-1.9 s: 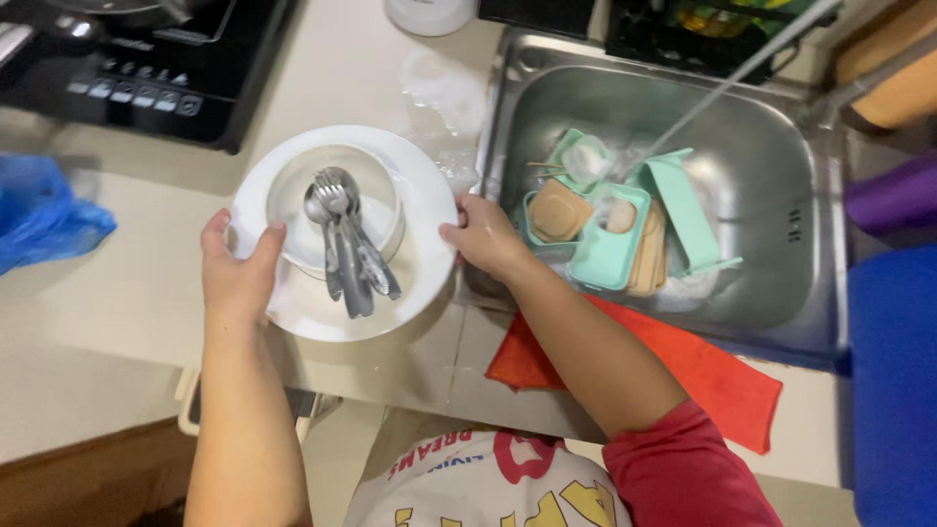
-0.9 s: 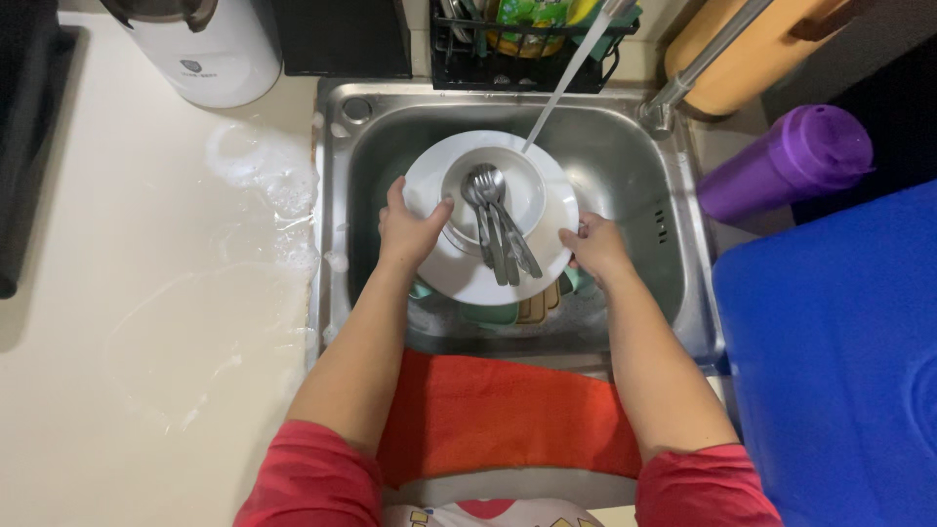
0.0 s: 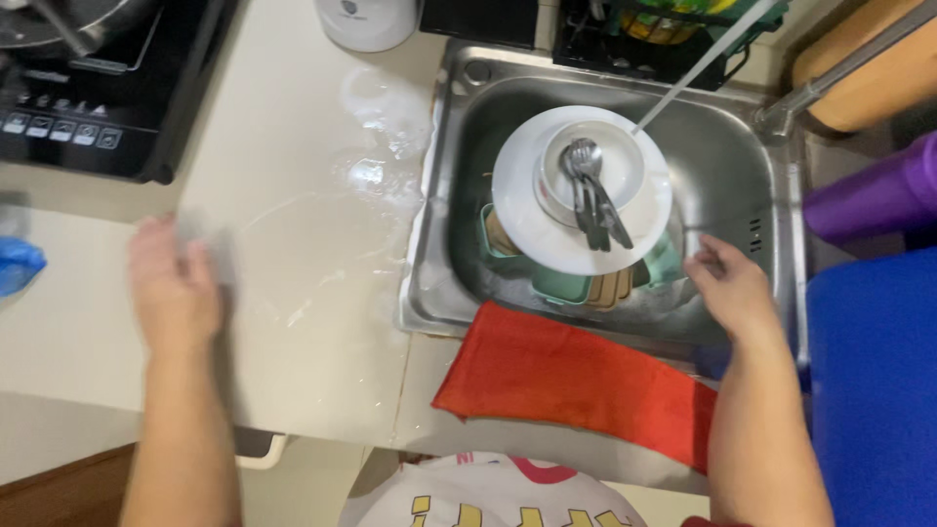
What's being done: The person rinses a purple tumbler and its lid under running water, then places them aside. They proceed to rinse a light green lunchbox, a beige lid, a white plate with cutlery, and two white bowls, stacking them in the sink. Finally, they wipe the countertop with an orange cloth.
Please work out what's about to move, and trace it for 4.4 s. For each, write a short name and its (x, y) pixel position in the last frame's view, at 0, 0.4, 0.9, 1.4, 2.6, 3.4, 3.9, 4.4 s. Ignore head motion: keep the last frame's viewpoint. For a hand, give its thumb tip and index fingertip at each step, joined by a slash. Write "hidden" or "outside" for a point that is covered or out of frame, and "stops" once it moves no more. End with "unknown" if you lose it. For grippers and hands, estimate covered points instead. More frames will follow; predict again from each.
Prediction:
orange cloth: (578, 381) (578, 381) (578, 381) (578, 381) (407, 386) (285, 181) (404, 107) (427, 158)
left hand: (198, 247)/(170, 219) (387, 237)/(321, 197) (613, 115)/(617, 117) (724, 30)/(702, 68) (388, 407)/(400, 353) (274, 139)/(220, 100) (431, 99)/(433, 58) (459, 163)/(467, 129)
right hand: (689, 261)/(706, 237) (682, 341)/(686, 323) (689, 349)/(693, 331) (688, 342)/(693, 323) (457, 450)/(436, 399) (303, 243)/(303, 198) (391, 187)/(412, 147) (433, 235)/(432, 202)

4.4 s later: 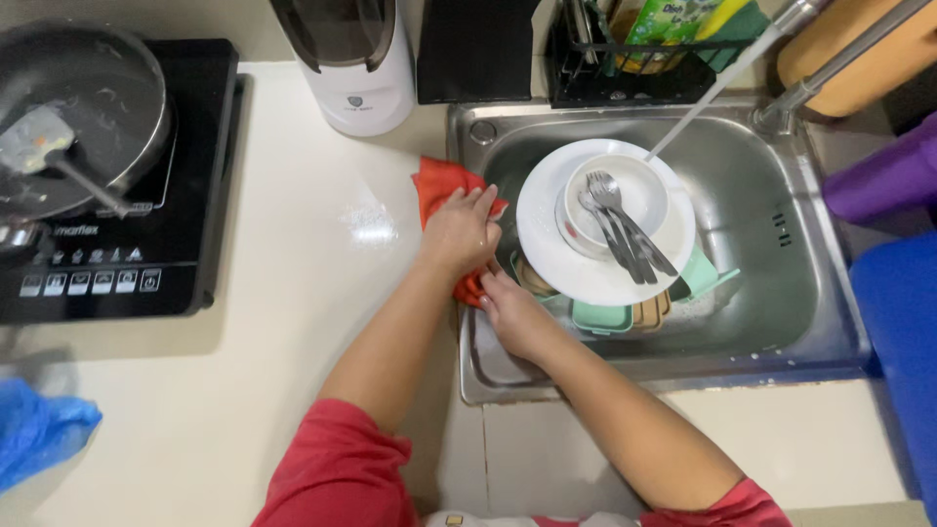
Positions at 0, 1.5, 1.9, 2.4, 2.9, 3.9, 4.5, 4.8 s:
bunch of metal cutlery: (622, 225) (622, 225) (622, 225) (622, 225) (622, 225) (682, 198) (742, 148) (756, 136)
orange cloth: (454, 220) (460, 256) (467, 163) (497, 350) (721, 430) (728, 376) stops
left hand: (489, 221)/(489, 185) (494, 255)/(466, 204) (492, 182)/(472, 124) (531, 338)/(524, 311) (751, 392)/(719, 339) (633, 180)/(612, 161) (730, 94)/(723, 78) (706, 98)/(706, 96)
right hand: (481, 298)/(474, 265) (573, 350)/(566, 321) (578, 345)/(572, 315) (588, 340)/(579, 319) (751, 346)/(739, 326) (682, 245)/(672, 240) (686, 186)/(672, 185) (696, 183)/(684, 185)

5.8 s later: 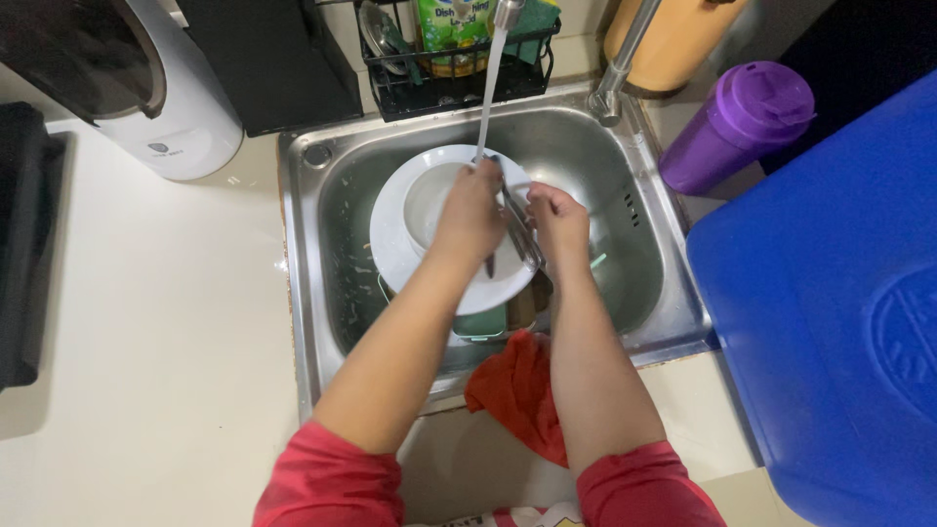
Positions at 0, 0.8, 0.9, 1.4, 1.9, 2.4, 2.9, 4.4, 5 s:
white bowl: (442, 206) (443, 207) (441, 196) (466, 171) (489, 171) (505, 162) (488, 165) (500, 159) (485, 159)
bunch of metal cutlery: (517, 222) (496, 234) stops
left hand: (494, 209)/(495, 178) (402, 225)/(404, 209) (401, 224)/(397, 203) (423, 195)/(428, 182) (478, 219)/(484, 224) (490, 134)/(491, 138) (516, 136)/(513, 139) (443, 230)/(442, 231) (141, 403)/(108, 383)
right hand: (535, 193)/(528, 189) (515, 199)/(517, 186) (504, 199)/(501, 188) (497, 204)/(520, 176) (525, 212)/(547, 157) (516, 197)/(538, 169) (527, 181)/(535, 159) (523, 189)/(551, 174) (515, 179)/(511, 173)

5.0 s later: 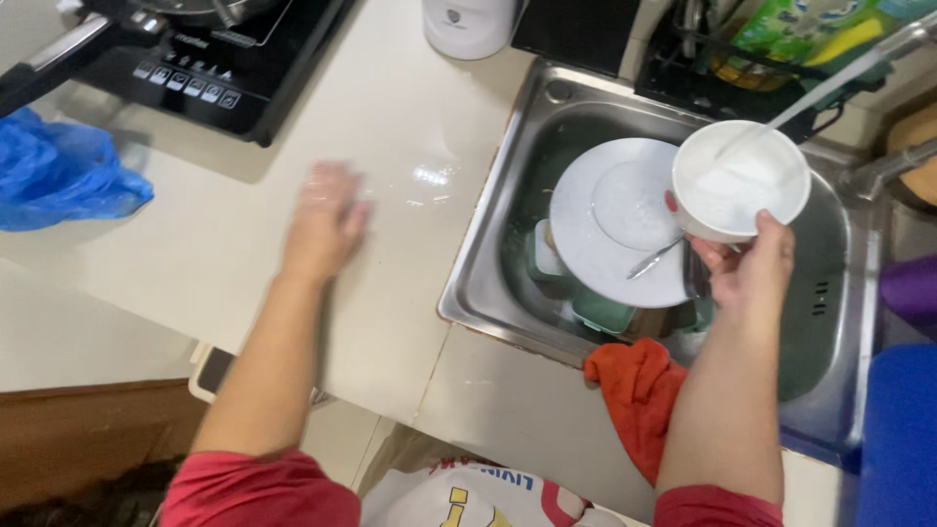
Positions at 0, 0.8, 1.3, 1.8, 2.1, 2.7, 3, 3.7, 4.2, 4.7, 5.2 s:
white bowl: (739, 181) (555, 173) (650, 204) (654, 207) (684, 205) (698, 187) (622, 181) (505, 86) (647, 128) (711, 182) (666, 159)
left hand: (361, 207)/(353, 178) (541, 234)/(529, 189) (292, 238)/(267, 202) (552, 255)/(539, 211) (361, 227)/(356, 200) (499, 268)/(495, 230) (253, 192)/(202, 166) (511, 163)/(522, 131) (466, 89)/(429, 52) (599, 145)/(607, 107) (561, 111)/(543, 67)
right hand: (769, 213)/(758, 207) (576, 203)/(623, 151) (687, 224)/(702, 213) (691, 229)/(700, 220) (719, 228)/(714, 222) (727, 215)/(720, 212) (657, 205)/(664, 195) (508, 123)/(559, 64) (668, 143)/(714, 135) (746, 193)/(752, 212) (701, 142)/(736, 153)

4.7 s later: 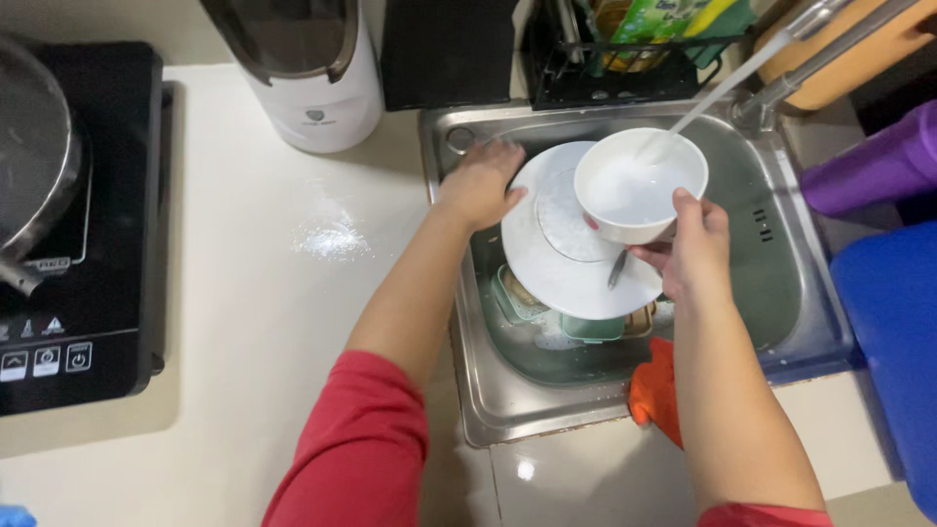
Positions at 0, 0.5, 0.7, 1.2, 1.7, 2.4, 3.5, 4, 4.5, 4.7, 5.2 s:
white bowl: (640, 184) (598, 185) (566, 144) (667, 155) (667, 163) (663, 197) (638, 182) (624, 188) (646, 171) (650, 158) (655, 152)
left hand: (518, 187)/(505, 143) (462, 166)/(418, 125) (495, 166)/(470, 113) (467, 186)/(442, 143) (310, 279)/(270, 251) (371, 378)/(322, 345) (569, 296)/(570, 292) (583, 192)/(590, 176) (630, 189)/(665, 151) (655, 216)/(689, 173) (686, 205)/(700, 156)
right hand: (683, 191)/(686, 197) (632, 165)/(655, 154) (597, 131)/(631, 121) (699, 178)/(686, 172) (690, 199)/(684, 186) (693, 232)/(698, 201) (661, 225)/(686, 187) (655, 227)/(695, 179) (692, 179)/(661, 163) (695, 181)/(663, 159) (690, 188)/(669, 162)

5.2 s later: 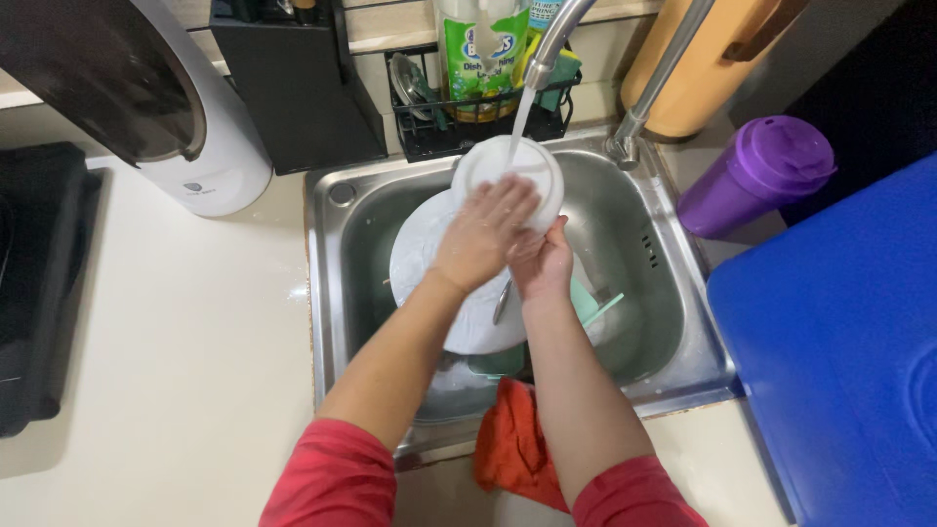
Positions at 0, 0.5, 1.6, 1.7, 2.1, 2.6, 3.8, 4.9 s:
white bowl: (507, 186) (483, 186) (525, 168) (523, 173) (499, 192) (513, 186) (513, 196) (487, 201)
left hand: (529, 233)/(530, 187) (538, 197)/(532, 192) (490, 180)/(469, 153) (518, 204)/(491, 162) (476, 137)/(471, 139) (513, 239)/(527, 203) (495, 275)/(503, 245) (529, 211)/(522, 185)
right hand: (563, 214)/(536, 192) (549, 209)/(534, 190) (558, 212)/(532, 191) (557, 213)/(530, 194) (562, 212)/(540, 198) (571, 212)/(549, 195) (543, 202)/(569, 178) (543, 202)/(536, 189)

